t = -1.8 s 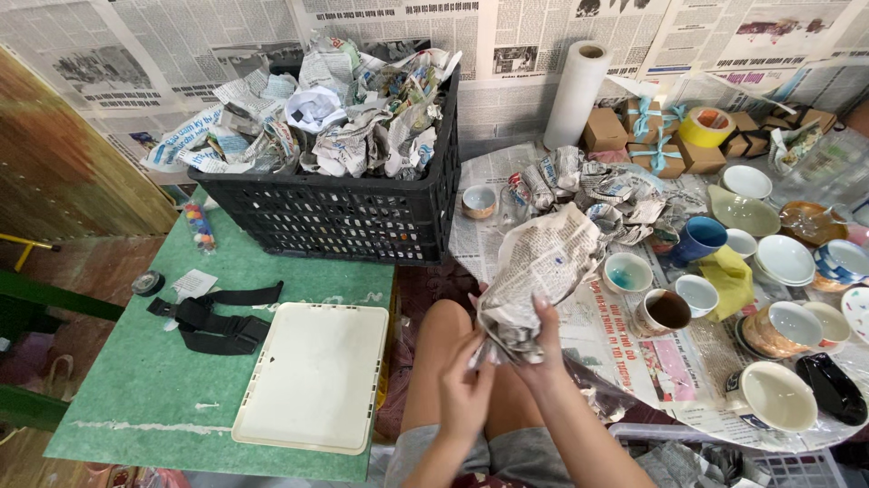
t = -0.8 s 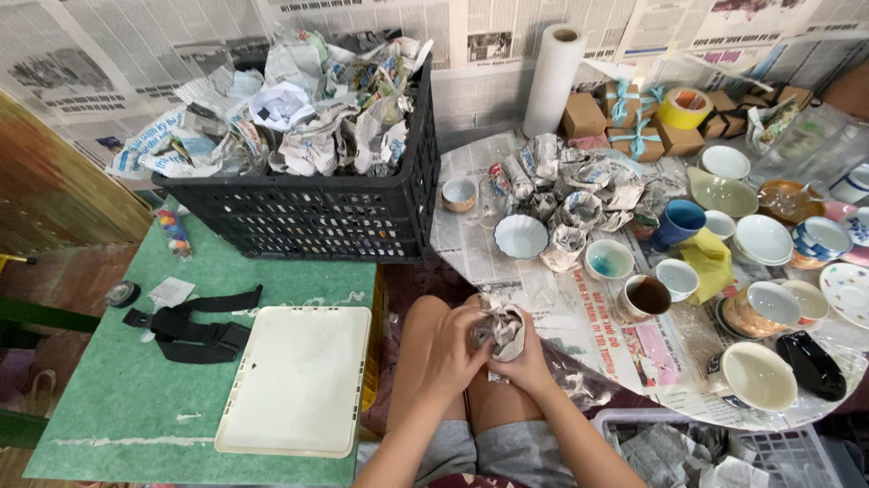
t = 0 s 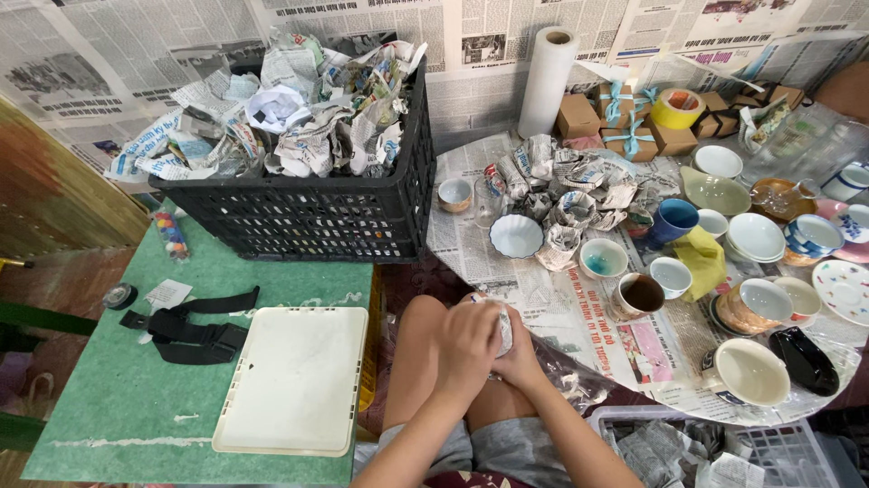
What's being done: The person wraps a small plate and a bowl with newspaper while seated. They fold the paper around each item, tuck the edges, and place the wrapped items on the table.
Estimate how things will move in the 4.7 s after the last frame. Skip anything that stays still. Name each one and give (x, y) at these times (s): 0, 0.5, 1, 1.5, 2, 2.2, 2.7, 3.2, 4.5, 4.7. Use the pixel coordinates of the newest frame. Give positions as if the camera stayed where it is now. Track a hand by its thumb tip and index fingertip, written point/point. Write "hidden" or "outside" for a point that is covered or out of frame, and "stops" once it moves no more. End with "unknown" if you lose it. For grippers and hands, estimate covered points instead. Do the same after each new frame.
newspaper-wrapped cup: (497, 329) (485, 317) (495, 316) (496, 320) (498, 339) (498, 343) (506, 319) (487, 341) (487, 268) (485, 220)
left hand: (499, 328)/(496, 307) (509, 334)/(495, 328) (512, 333)/(491, 322) (516, 320)/(507, 307) (494, 335)/(498, 323) (493, 339)/(512, 323) (446, 333)/(447, 316) (435, 320)/(460, 297) (460, 250)/(478, 247) (463, 204)/(479, 201)
right hand: (478, 352)/(499, 305) (494, 323)/(495, 298) (477, 342)/(497, 303) (477, 349)/(499, 303) (476, 358)/(494, 308) (475, 358)/(496, 306) (484, 342)/(521, 302) (454, 367)/(487, 315) (481, 285)/(493, 216) (470, 231)/(479, 177)

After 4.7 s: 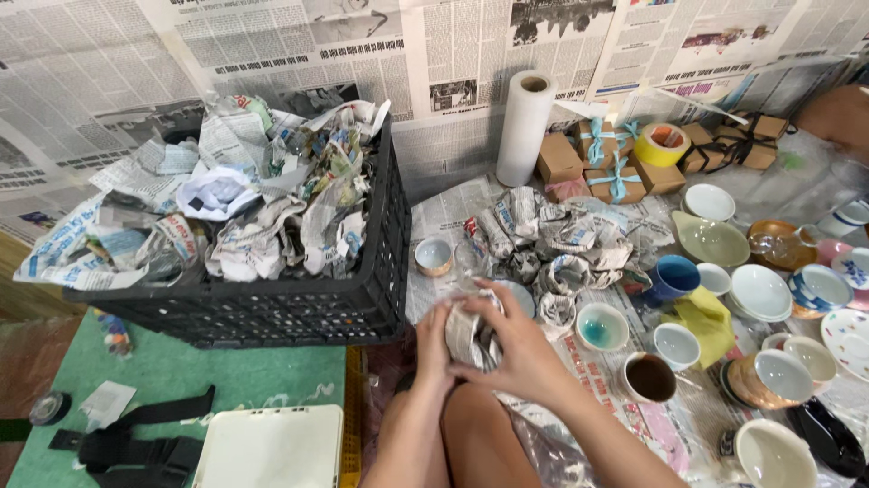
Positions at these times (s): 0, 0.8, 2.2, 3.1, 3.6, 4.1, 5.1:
newspaper-wrapped cup: (472, 333) (442, 205) hidden (448, 220) stops
newspaper sheet with blue headline: (250, 248) (250, 248) (250, 248) (212, 227) (266, 204) (350, 325) (464, 473)
left hand: (445, 303)/(464, 296) (419, 202)/(427, 206) (422, 273)/(420, 254) (178, 238)/(173, 238) (232, 245)/(237, 249) (211, 337)/(229, 339) (371, 451)/(371, 444)
right hand: (456, 370)/(463, 304) (444, 219)/(436, 180) (380, 213)/(371, 171) (279, 261)/(271, 195) (321, 219)/(318, 193) (448, 295)/(444, 270) (566, 446)/(550, 458)

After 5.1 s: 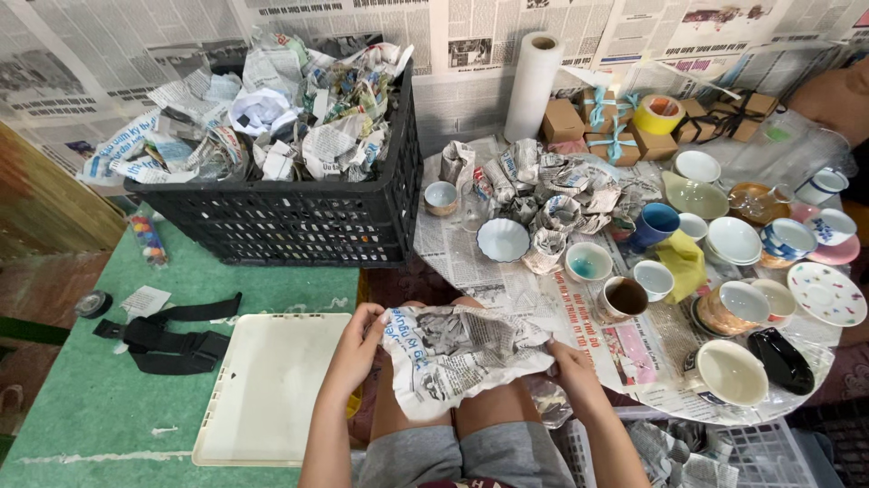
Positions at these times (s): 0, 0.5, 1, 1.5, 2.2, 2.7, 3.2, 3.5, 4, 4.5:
cup with dark brown interior: (623, 298) (623, 298) (623, 298) (623, 298) (623, 298) (623, 298) (623, 298) (623, 298) (619, 296) (669, 313)
left hand: (385, 318)/(384, 316) (464, 360)/(460, 339) (498, 376)/(478, 312) (485, 384)/(470, 322) (417, 340)/(405, 310) (502, 383)/(499, 340) (491, 341)/(476, 306) (491, 342)/(483, 307) (489, 336)/(475, 300) (502, 343)/(492, 310)
right hand: (551, 341)/(537, 353) (515, 357)/(518, 345) (528, 350)/(526, 351) (483, 362)/(485, 325) (486, 355)/(488, 318) (524, 351)/(531, 318) (596, 334)/(648, 328) (588, 323)/(646, 316) (596, 304)/(649, 291) (642, 314)/(695, 312)

